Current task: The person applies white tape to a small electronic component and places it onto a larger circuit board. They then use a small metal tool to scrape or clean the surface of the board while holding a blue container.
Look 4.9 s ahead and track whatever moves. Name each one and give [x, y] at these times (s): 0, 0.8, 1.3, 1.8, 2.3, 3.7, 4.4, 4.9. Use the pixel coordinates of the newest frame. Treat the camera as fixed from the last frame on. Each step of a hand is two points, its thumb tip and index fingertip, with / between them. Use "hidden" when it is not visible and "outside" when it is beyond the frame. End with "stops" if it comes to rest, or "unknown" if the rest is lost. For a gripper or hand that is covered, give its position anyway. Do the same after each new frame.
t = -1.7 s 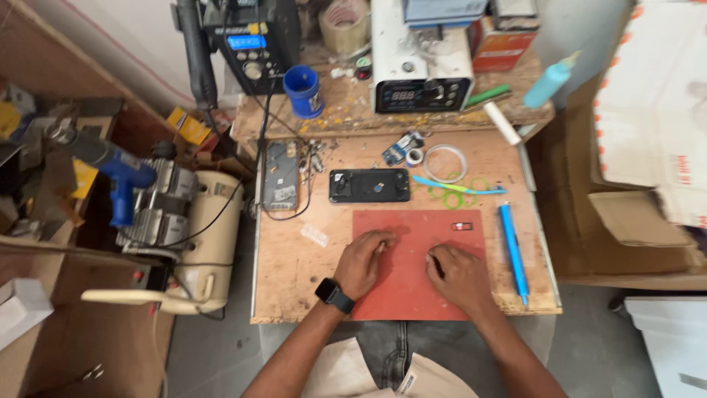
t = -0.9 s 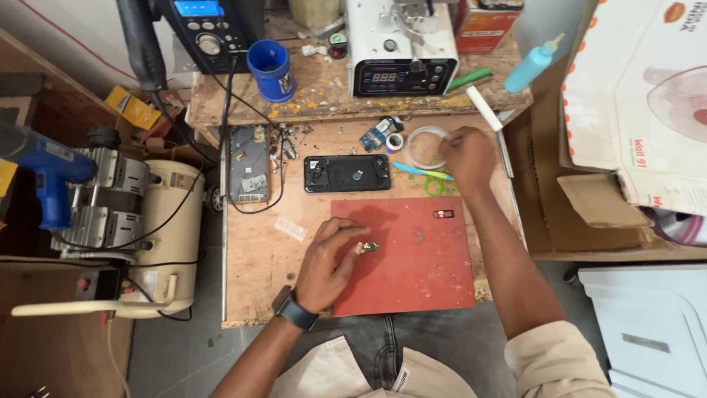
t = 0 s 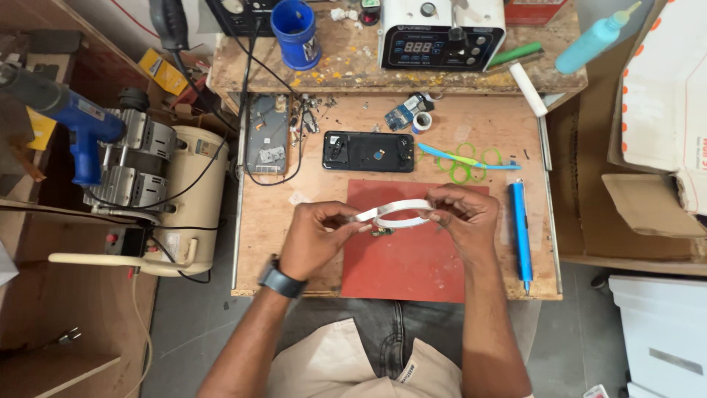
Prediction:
white tape roll: [402, 213] [445, 226] [453, 234] [427, 244] [414, 259] [505, 134] stops
strip of white tape: hidden [376, 215] [384, 241] [378, 237] [374, 232] [385, 219] [387, 226] [388, 228]
left hand: [361, 226]/[364, 217] [323, 207]/[322, 206] [349, 242]/[351, 223] [391, 248]/[390, 244] [364, 228]/[368, 237] [376, 227]/[381, 216] [375, 230]/[378, 227] [375, 231]/[381, 227]
right hand: [430, 213]/[433, 193] [435, 227]/[430, 220] [426, 236]/[425, 226] [406, 246]/[405, 237] [400, 264]/[407, 259] [392, 222]/[387, 207] [399, 229]/[390, 214] [398, 227]/[390, 214]

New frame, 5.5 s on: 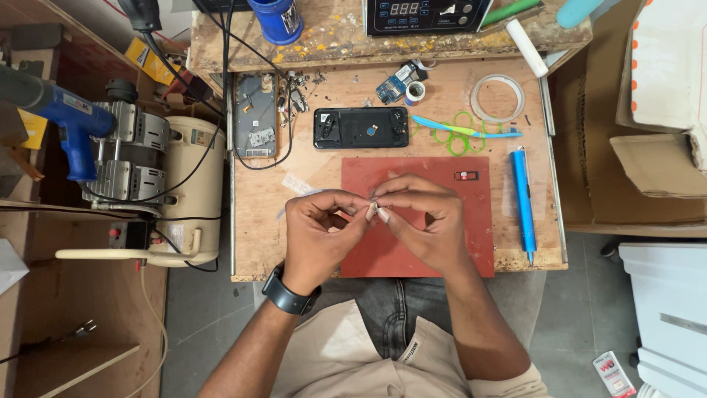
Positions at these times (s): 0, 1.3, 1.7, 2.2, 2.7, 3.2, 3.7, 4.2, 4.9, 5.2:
small green circuit board: [382, 207] [382, 207] [382, 207] [382, 207] [381, 208] [371, 199] [369, 186] [368, 186] [381, 198] [383, 196]
strip of white tape: [374, 206] [382, 199] [386, 227] [381, 234] [452, 183] [442, 189] [405, 198] [391, 203] [400, 241] [394, 242]
left hand: [370, 210]/[371, 207] [365, 215]/[367, 211] [370, 228]/[372, 225] [374, 229]/[376, 223] [381, 216]/[382, 196] [368, 204]/[370, 196] [359, 192]/[358, 176] [358, 196]/[354, 184] [371, 212]/[363, 205] [372, 211]/[368, 201]
right hand: [383, 212]/[377, 201] [401, 204]/[394, 198] [396, 234]/[381, 217] [382, 237]/[379, 218] [460, 188]/[461, 180] [444, 188]/[447, 181] [405, 195]/[404, 187] [391, 201]/[391, 195] [389, 206]/[387, 205] [389, 203]/[388, 202]

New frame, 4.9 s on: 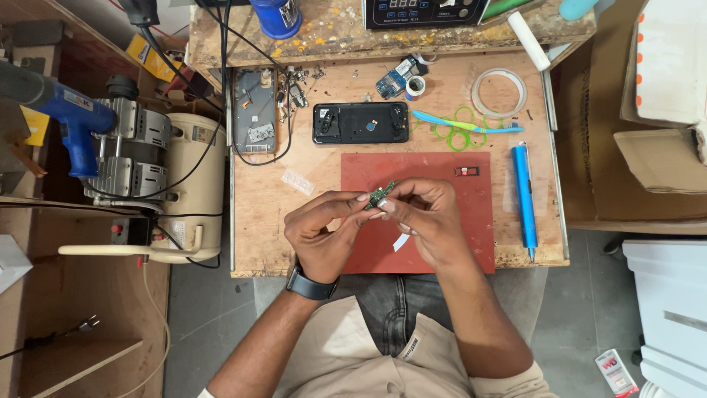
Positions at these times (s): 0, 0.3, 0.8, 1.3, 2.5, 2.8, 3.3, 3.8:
strip of white tape: [401, 238] [395, 239] [394, 235] [395, 236] [372, 212] [401, 208] [406, 203] [379, 198]
left hand: [372, 209]/[364, 201] [372, 208]/[368, 197] [380, 211]/[363, 187] [368, 196]/[370, 193] [365, 196]/[371, 200] [371, 201]/[370, 202] [366, 196]/[368, 190] [361, 193]/[366, 193]
right hand: [390, 203]/[387, 202] [389, 200]/[389, 199] [387, 203]/[389, 200] [379, 205]/[382, 201] [383, 209]/[389, 205] [381, 208]/[377, 189] [384, 197]/[381, 184] [381, 197]/[388, 194]

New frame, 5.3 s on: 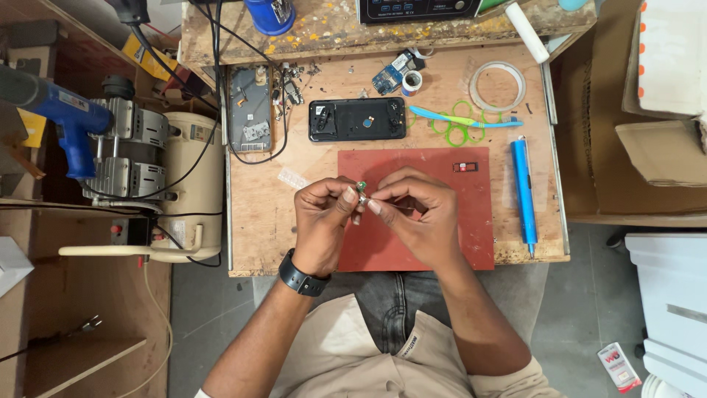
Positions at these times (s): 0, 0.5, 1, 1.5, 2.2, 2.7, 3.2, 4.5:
small green circuit board: [361, 189] [378, 193] [372, 190] [362, 184] [348, 192] [368, 180] [373, 177] [367, 185]
strip of white tape: [366, 201] [396, 206] [379, 197] [376, 194] [375, 196] [374, 189] [377, 184] [368, 194]
left hand: [354, 190]/[357, 192] [373, 211]/[373, 200] [363, 196]/[367, 197] [352, 190]/[355, 195] [343, 189]/[343, 191] [357, 188]/[359, 173] [360, 190]/[365, 175] [357, 190]/[360, 189]
right hand: [374, 204]/[376, 199] [378, 203]/[385, 200] [380, 202]/[386, 200] [381, 199]/[389, 198] [381, 201]/[389, 196] [381, 194]/[388, 191] [383, 188]/[391, 187] [371, 194]/[382, 194]

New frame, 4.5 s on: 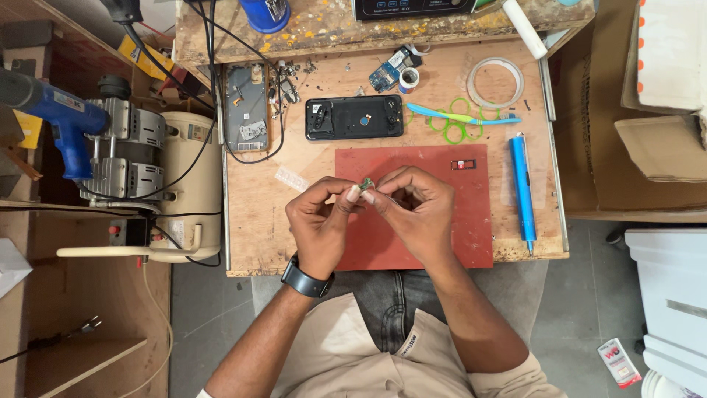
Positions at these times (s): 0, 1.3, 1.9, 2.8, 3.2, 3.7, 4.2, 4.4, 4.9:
small green circuit board: [366, 185] [369, 189] [433, 203] [335, 195] [322, 185] [329, 176] [300, 174] [319, 177] [341, 182]
strip of white tape: [367, 193] [381, 223] hidden hidden [322, 200] [320, 191] [319, 184] [335, 194] [350, 215]
left hand: [356, 189]/[359, 189] [360, 191]/[356, 196] [418, 200]/[412, 215] [308, 224]/[300, 210] [294, 201]/[294, 194] [304, 183]/[306, 180] [294, 184]/[291, 182] [314, 188]/[313, 181] [334, 190]/[332, 189]
right hand: [370, 193]/[381, 193] [369, 203]/[372, 199] [435, 202]/[434, 193] [360, 173]/[357, 173] [342, 186]/[337, 179] [353, 175]/[348, 173] [325, 187]/[323, 176] [340, 193]/[332, 178] [345, 200]/[349, 197]

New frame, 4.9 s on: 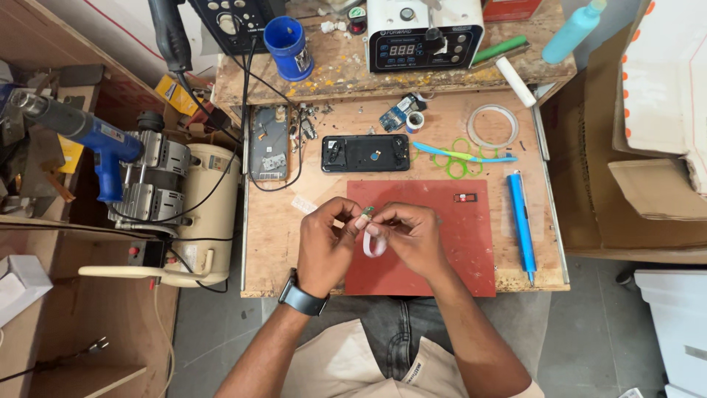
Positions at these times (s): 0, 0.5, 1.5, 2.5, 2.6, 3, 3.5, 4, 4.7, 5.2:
strip of white tape: [373, 242] [379, 240] [385, 248] [377, 235] [378, 232] [379, 227] [385, 237] [390, 239] [386, 239] hidden
right hand: [370, 229]/[373, 226] [375, 228]/[378, 226] [379, 225]/[379, 222] [378, 229]/[389, 209] [381, 231]/[390, 210] [403, 212]/[394, 187] [385, 221]/[382, 218] [385, 222]/[383, 222] [381, 221]/[380, 218] [374, 228]/[373, 223]

